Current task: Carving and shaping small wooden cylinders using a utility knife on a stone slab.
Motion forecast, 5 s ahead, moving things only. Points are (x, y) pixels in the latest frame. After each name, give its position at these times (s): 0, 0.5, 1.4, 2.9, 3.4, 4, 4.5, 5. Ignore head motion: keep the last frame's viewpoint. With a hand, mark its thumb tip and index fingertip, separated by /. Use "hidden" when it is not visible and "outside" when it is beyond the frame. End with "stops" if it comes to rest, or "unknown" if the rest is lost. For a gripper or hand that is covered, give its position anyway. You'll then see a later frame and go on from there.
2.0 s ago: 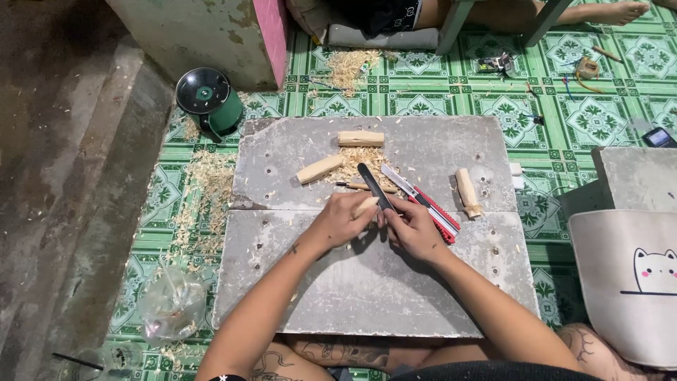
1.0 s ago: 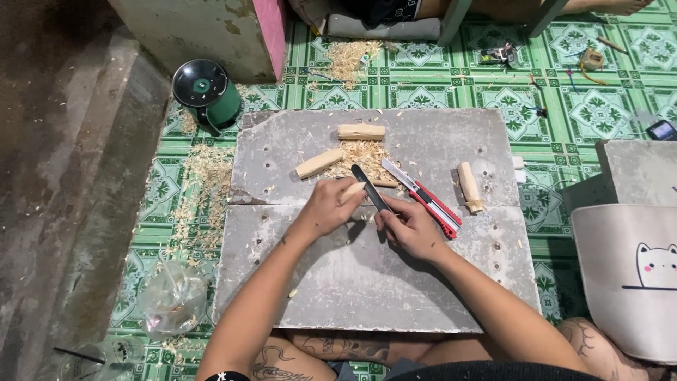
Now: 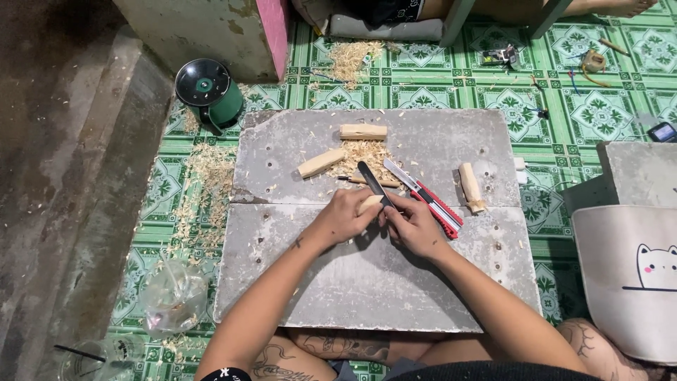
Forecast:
tapered wooden piece: (368, 204) (348, 182) (350, 186) (354, 185) (358, 184) (364, 185) (373, 199) (367, 194)
black flat sanding file: (374, 186) (385, 177) (385, 177) (381, 193) (380, 192) (382, 195) (379, 190) (378, 191)
left hand: (380, 208)/(376, 209) (356, 179)/(362, 186) (360, 182)/(370, 171) (367, 182)/(369, 166) (362, 186)/(363, 170) (367, 192)/(364, 176) (378, 207)/(379, 189) (372, 202)/(374, 183)
right hand: (387, 209)/(374, 188) (396, 203)/(386, 181) (397, 201)/(388, 182) (384, 209)/(374, 189) (384, 210)/(373, 190) stops

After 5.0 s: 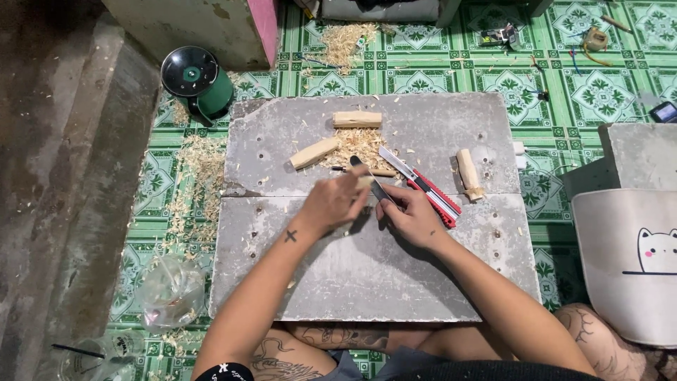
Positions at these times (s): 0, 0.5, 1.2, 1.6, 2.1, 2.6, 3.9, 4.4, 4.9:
tapered wooden piece: (362, 185) (358, 183) (360, 192) (359, 190) (349, 191) (369, 205) (380, 201) (378, 200) (389, 183)
black flat sanding file: (372, 182) (372, 184) (372, 187) (375, 191) (378, 170) (419, 168) (424, 162) (420, 162) (429, 156)
left hand: (367, 193)/(368, 174) (361, 193)/(363, 174) (367, 197)/(367, 177) (367, 193)/(366, 172) (361, 184)/(359, 164) (365, 192)/(371, 160) (286, 372)/(271, 339) (167, 307)/(180, 298) (391, 193)/(399, 164)
right hand: (381, 204)/(370, 186) (382, 207)/(372, 188) (382, 207)/(368, 187) (377, 206)/(365, 184) (385, 191)/(375, 187) (375, 201)/(408, 197) (386, 195)/(412, 193) (383, 195)/(410, 192) (391, 180)/(418, 187)

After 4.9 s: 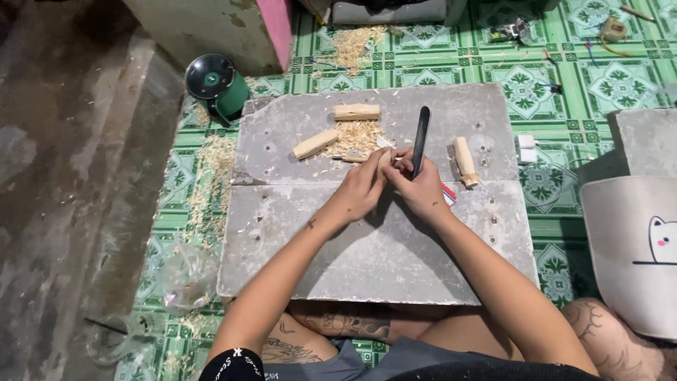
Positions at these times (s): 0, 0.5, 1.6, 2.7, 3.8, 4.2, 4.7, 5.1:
tapered wooden piece: (382, 166) (375, 172) (372, 162) (361, 158) (359, 146) (368, 161) (366, 155) (358, 154)
black flat sanding file: (420, 141) (422, 146) (410, 122) (378, 144) (375, 148) (380, 139) (416, 119) (377, 148)
left hand: (382, 175)/(390, 147) (385, 177)/(390, 164) (378, 167)/(374, 153) (371, 162)/(376, 157) (361, 155)/(365, 145) (377, 163)/(379, 168) (371, 161)/(374, 144) (367, 158)/(368, 150)
right hand: (384, 164)/(410, 171) (401, 151)/(394, 154) (418, 152)/(415, 117) (397, 169)/(380, 148) (395, 172)/(376, 152) (399, 161)/(383, 144) (423, 148)/(419, 126) (391, 168)/(380, 154)

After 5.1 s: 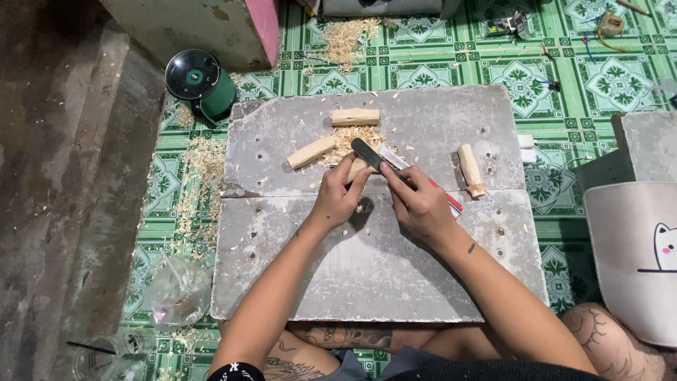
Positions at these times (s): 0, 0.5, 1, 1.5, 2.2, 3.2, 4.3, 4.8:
tapered wooden piece: (358, 168) (365, 173) (360, 167) (355, 159) (373, 202) (360, 181) (362, 175) (364, 174)
black flat sanding file: (379, 163) (383, 160) (382, 158) (411, 144) (426, 129) (381, 173) (375, 166) (378, 165)
left hand: (367, 173)/(369, 164) (380, 177)/(380, 169) (371, 174)/(372, 164) (362, 169)/(359, 150) (385, 214)/(381, 185) (362, 179)/(375, 172) (366, 172)/(375, 179) (365, 177)/(375, 178)
right hand: (394, 184)/(382, 170) (398, 182)/(385, 164) (398, 185)/(386, 165) (425, 170)/(417, 150) (431, 156)/(430, 129) (394, 185)/(382, 177) (391, 192)/(376, 173) (392, 194)/(379, 171)

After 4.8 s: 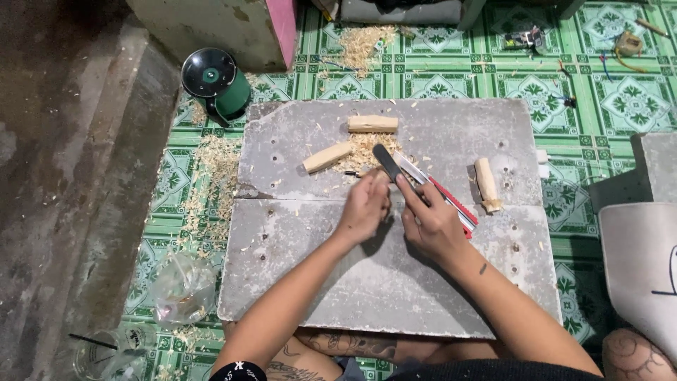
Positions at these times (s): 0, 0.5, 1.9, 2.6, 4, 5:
tapered wooden piece: (380, 181) (376, 168) (392, 190) (390, 186) (383, 184) (376, 166)
black flat sanding file: (396, 173) (410, 158) (393, 163) (394, 163) (396, 164) (416, 153)
left hand: (381, 184)/(391, 186) (371, 174)/(385, 167) (402, 196)/(403, 195) (397, 194)/(400, 181) (392, 186)/(397, 188) (374, 176)/(385, 164)
right hand: (408, 203)/(396, 179) (429, 197)/(418, 171) (408, 198)/(396, 171) (408, 196)/(398, 169) (411, 196)/(398, 172) (433, 192)/(420, 167)

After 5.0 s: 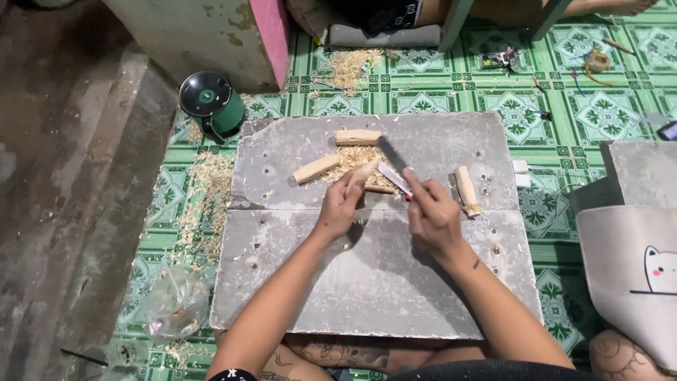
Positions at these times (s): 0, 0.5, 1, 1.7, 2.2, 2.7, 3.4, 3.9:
tapered wooden piece: (362, 176) (365, 182) (365, 191) (375, 190) (366, 183) (373, 189) (374, 189) (370, 184)
black flat sanding file: (399, 163) (406, 163) (383, 176) (381, 170) stops
left hand: (360, 185)/(370, 174) (361, 186)/(371, 167) (365, 192)/(376, 178) (381, 190)/(389, 193) (373, 181)/(379, 189) (381, 192)/(386, 195) (381, 192)/(387, 195) (374, 189)/(384, 185)
right hand: (416, 199)/(403, 176) (420, 199)/(412, 175) (398, 203)/(386, 182) (400, 199)/(386, 180) (398, 198)/(383, 178) (401, 198)/(386, 175) stops

